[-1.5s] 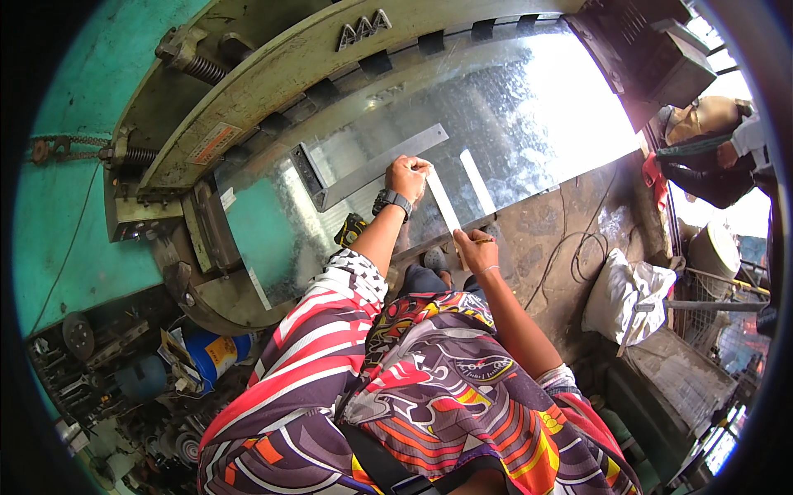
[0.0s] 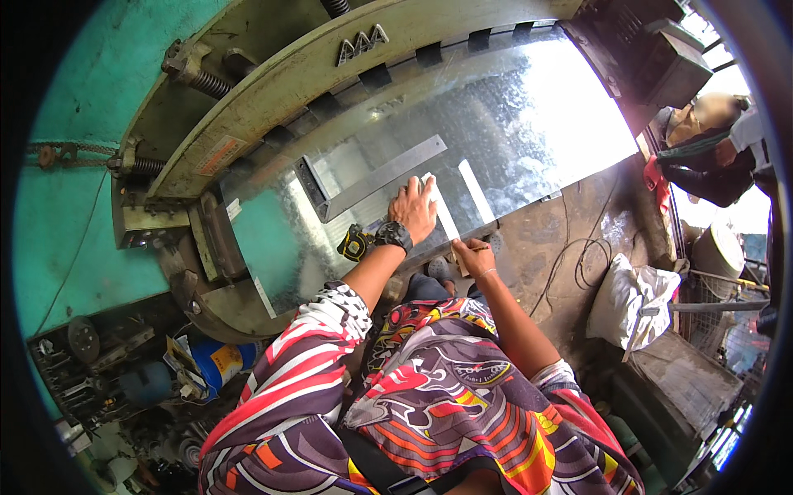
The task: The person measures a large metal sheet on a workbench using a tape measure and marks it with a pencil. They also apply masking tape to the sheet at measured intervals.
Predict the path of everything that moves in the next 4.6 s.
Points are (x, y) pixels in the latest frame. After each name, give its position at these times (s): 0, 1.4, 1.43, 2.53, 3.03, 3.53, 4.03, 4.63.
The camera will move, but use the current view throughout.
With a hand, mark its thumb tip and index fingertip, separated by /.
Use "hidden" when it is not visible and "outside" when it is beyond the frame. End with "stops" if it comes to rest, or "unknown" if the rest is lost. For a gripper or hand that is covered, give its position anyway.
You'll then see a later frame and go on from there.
yellow and black tape measure: (354, 243) (354, 243) (354, 243) (354, 243) (354, 243) (360, 233) (434, 244) (375, 276)
masking tape roll: (461, 264) (446, 283) (449, 285) (509, 121) (507, 131) stops
yellow and black pencil: hidden hidden hidden hidden (509, 237) (527, 189) (502, 186) (393, 256)
white marker pen: hidden hidden hidden hidden (451, 251) (489, 178) (473, 175) (354, 242)
left hand: (431, 200)/(430, 177) (447, 250)/(442, 213) (445, 253)/(439, 216) (462, 180)/(441, 152) (418, 242)/(409, 232) (379, 234)/(340, 225) (421, 243)/(416, 229) (372, 285)/(370, 280)
right hand: (453, 241)/(459, 255) (438, 276)/(436, 277) (443, 282)/(441, 284) (498, 141)/(489, 121) (478, 247)/(467, 233) (485, 190)/(492, 198) (465, 194)/(467, 186) (383, 282)/(369, 269)

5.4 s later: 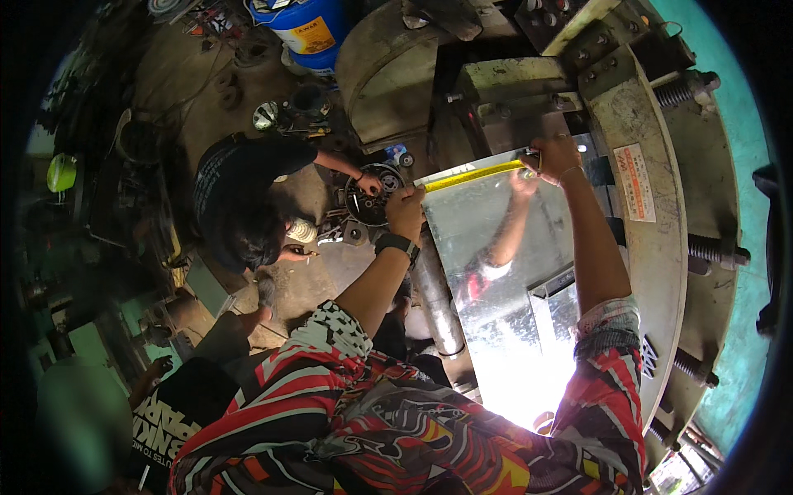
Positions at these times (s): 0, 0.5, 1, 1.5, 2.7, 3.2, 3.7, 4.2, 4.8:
yellow and black tape measure: (533, 161) (529, 160) (528, 160) (528, 158) (538, 171) (562, 370) (566, 358) stops
yellow and black pencil: (540, 162) (530, 162) (530, 163) (526, 157) (543, 174) (569, 364) (574, 347) (577, 348) (565, 359)
white marker pen: (576, 150) (578, 146) (577, 147) (576, 142) (586, 166) (601, 352) (605, 340) (607, 341) (598, 347)
left hand: (417, 186)/(420, 190) (426, 190)/(423, 199) (425, 190)/(421, 199) (425, 187)/(422, 193) (424, 184)/(418, 189) (459, 370)/(456, 362) (476, 369)/(469, 363) (500, 367)/(488, 356) (494, 363)/(467, 352)
right hand: (521, 161)/(535, 155) (522, 157)/(533, 152) (521, 157)/(533, 150) (521, 154)/(532, 145) (528, 167)/(540, 157) (557, 354)/(567, 349) (565, 341)/(569, 334) (565, 341)/(571, 332) (559, 344)/(567, 336)

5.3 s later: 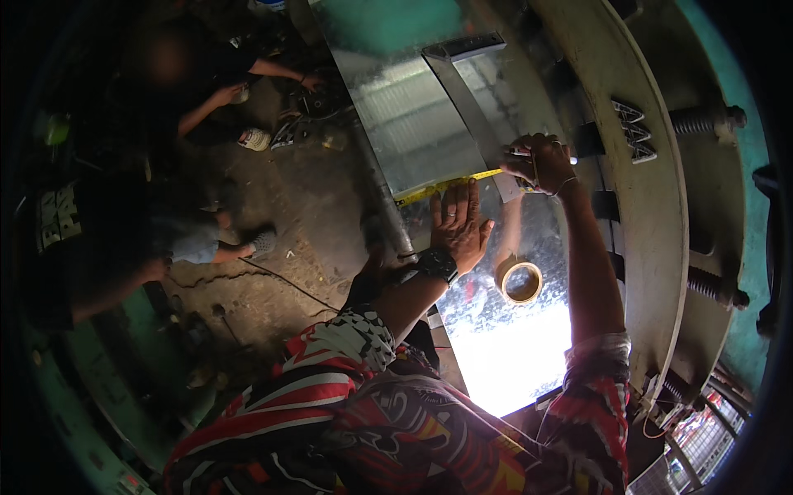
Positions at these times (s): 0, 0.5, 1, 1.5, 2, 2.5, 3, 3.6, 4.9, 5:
yellow and black tape measure: (520, 167) (516, 174) (545, 177) (544, 173) (537, 173) (537, 173) (537, 173) (541, 174) (533, 203) (530, 202)
yellow and black pencil: (535, 168) (475, 111) (505, 185) (516, 161) (501, 152) (495, 153) (498, 151) (516, 161) (529, 217) (525, 214)
white marker pen: (566, 160) (472, 95) (476, 145) (471, 140) (466, 141) (465, 141) (465, 140) (469, 143) (493, 149) (493, 149)
steel try square: (472, 118) (450, 72) (462, 83) stops
left hand: (491, 223)/(472, 181) (494, 219)/(473, 179) (497, 223)/(479, 182) (510, 216)/(489, 177) (511, 211)/(487, 177) (511, 213)/(487, 179) (511, 212)/(485, 178) (506, 212)/(486, 176) (422, 239)/(416, 241) (420, 236)/(415, 241)
right hand: (503, 166)/(515, 147) (462, 99)/(473, 93) (487, 156)/(483, 141) (478, 165)/(478, 156) (456, 162)/(475, 168) (455, 166)/(464, 167) (459, 167)/(466, 167) (477, 146)/(475, 137) (528, 196)/(517, 193) (527, 196)/(515, 195)

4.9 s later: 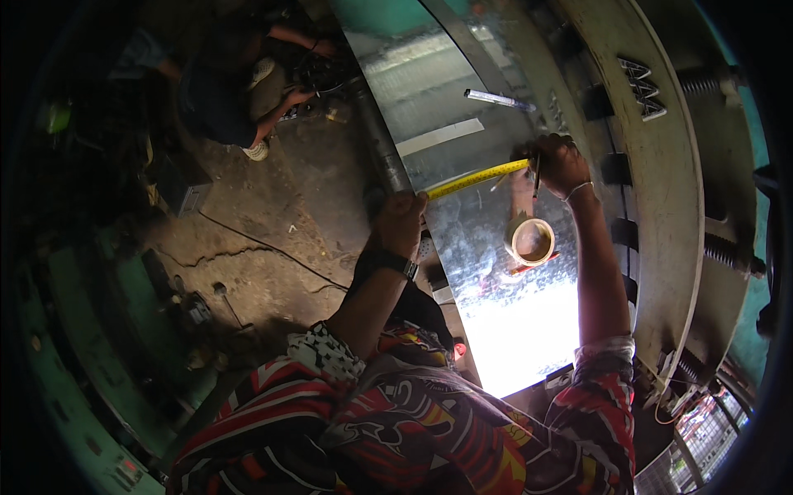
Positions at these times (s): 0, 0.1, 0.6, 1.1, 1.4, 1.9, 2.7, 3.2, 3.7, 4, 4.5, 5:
yellow and black tape measure: (540, 161) (538, 160) (535, 158) (540, 155) (556, 152) (556, 156) (554, 155) (553, 154) (557, 157) (551, 152) (538, 157) (540, 165)
yellow and black pencil: (537, 177) (533, 174) (525, 168) (526, 156) (528, 155) (518, 150) (513, 150) (516, 151) (525, 154) (548, 175) (537, 174) (544, 180)
left hand: (425, 198)/(419, 200) (423, 195)/(417, 200) (510, 224)/(502, 180) (532, 206)/(516, 164) (532, 209)/(519, 176) (532, 209)/(518, 179) (532, 209)/(516, 174) (534, 207)/(518, 171) (536, 210)/(522, 171) (527, 206)/(515, 164) (452, 194)/(453, 178) (432, 197)/(424, 204)
right hand: (535, 155)/(524, 153) (534, 155)/(522, 155) (530, 151)/(528, 142) (518, 138)/(518, 127) (484, 158)/(478, 151) (479, 169)/(484, 167) (478, 170)/(482, 169) (479, 169)/(483, 168) (480, 162)/(481, 161) (524, 139)/(533, 119) (530, 158)/(529, 154) (531, 162)/(538, 149)

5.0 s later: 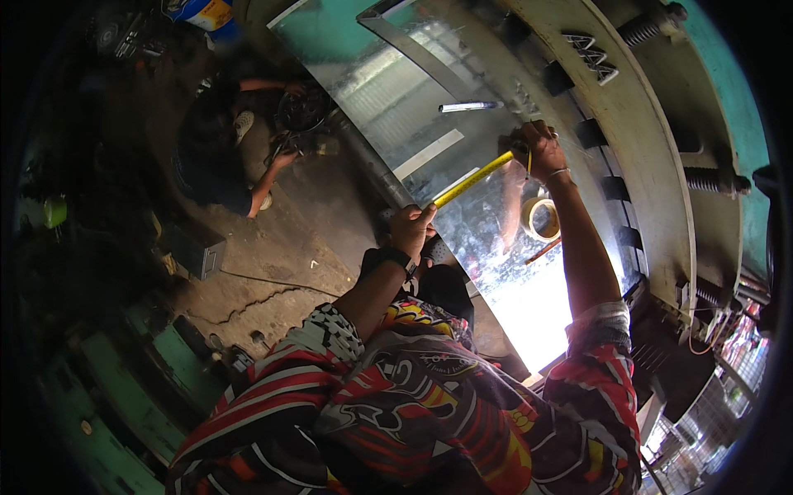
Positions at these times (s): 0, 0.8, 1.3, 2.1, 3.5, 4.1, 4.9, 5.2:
yellow and black pencil: (529, 163) (527, 158) (504, 152) (499, 156) (491, 152) (493, 145) (491, 151) (490, 150)
right hand: (513, 150)/(516, 138) (511, 140)/(509, 133) (468, 165)/(469, 162) (467, 174)/(473, 173) (460, 175)/(465, 173) (460, 170)/(467, 167) (459, 175)/(464, 173) (460, 175)/(463, 173)

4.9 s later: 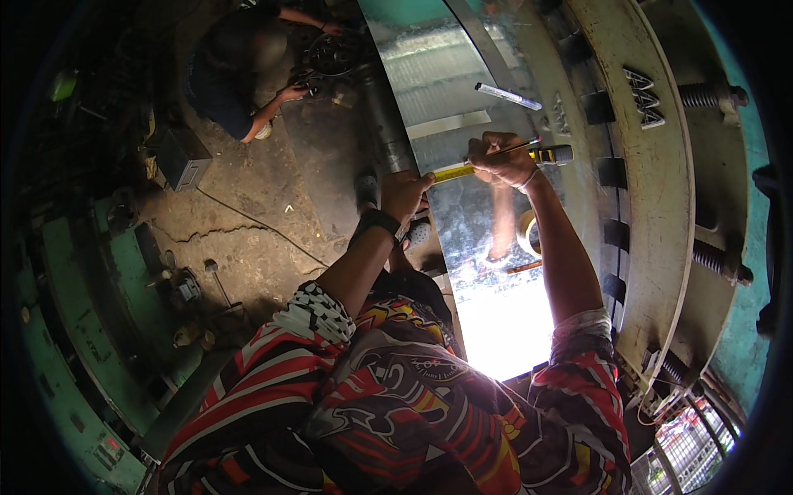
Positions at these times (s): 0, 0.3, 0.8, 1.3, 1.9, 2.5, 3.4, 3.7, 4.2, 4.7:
yellow and black pencil: (513, 148) (512, 147) (518, 154) (513, 190) (512, 203) (511, 203) (519, 171) (500, 151) (496, 152) (491, 154)
right hand: (473, 160)/(478, 160) (473, 160)/(477, 159) (476, 154)/(480, 152) (484, 179)/(490, 157) (486, 175)/(486, 162) (486, 172)/(487, 163) (475, 154)/(477, 148) (456, 155)/(473, 158) (451, 161)/(464, 162) (451, 164)/(462, 165)

